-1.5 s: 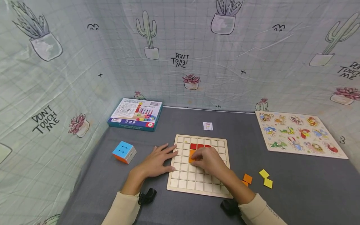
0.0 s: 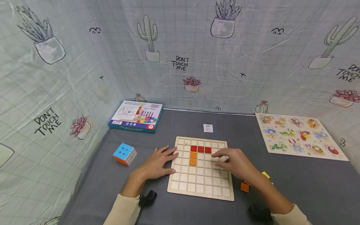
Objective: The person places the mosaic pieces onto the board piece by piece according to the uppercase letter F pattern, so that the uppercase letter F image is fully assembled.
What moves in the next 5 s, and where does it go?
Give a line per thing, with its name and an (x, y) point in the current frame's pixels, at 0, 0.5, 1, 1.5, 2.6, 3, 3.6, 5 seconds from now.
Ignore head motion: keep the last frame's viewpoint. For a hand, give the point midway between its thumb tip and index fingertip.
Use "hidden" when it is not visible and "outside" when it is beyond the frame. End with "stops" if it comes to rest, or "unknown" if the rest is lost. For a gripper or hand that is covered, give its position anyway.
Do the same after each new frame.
orange square mosaic tile: (247, 182) (247, 182) (247, 182) (248, 180) (242, 166) (226, 165) (198, 169) (192, 169)
right hand: (213, 162) (236, 167) (244, 176) (247, 183) (240, 168) (226, 170) (198, 172) (192, 173)

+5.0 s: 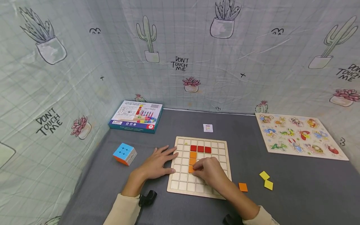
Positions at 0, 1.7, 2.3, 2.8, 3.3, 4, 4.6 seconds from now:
orange square mosaic tile: (243, 187) (243, 187) (243, 187) (243, 186) (240, 175) (216, 173) (196, 174)
right hand: (192, 172) (237, 187) (241, 190) (240, 189) (238, 177) (215, 175) (195, 178)

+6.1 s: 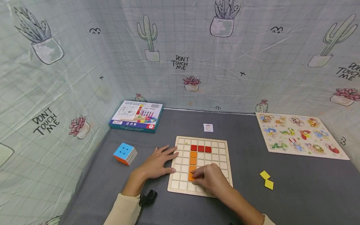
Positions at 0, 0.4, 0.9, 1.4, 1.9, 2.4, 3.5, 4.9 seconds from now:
yellow square mosaic tile: (265, 175) (265, 175) (265, 175) (265, 175) (265, 175) (265, 175) (264, 172) (219, 164)
right hand: (191, 181) (191, 181) (192, 181) (206, 170) (231, 170) (256, 174) (260, 172) (218, 166)

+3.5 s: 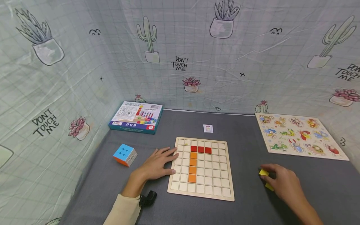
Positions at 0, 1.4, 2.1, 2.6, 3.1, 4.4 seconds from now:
yellow square mosaic tile: (264, 173) (219, 165) (203, 162) stops
right hand: (260, 172) (218, 166) (202, 164) (200, 165) (200, 165) (220, 166)

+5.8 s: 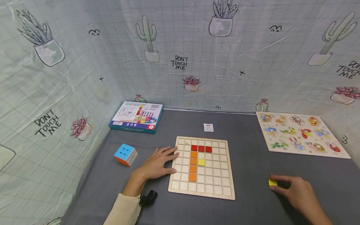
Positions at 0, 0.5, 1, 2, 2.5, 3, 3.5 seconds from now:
yellow square mosaic tile: (273, 182) (270, 180) (252, 169) (211, 162) stops
right hand: (268, 184) (265, 182) (249, 172) (210, 164) stops

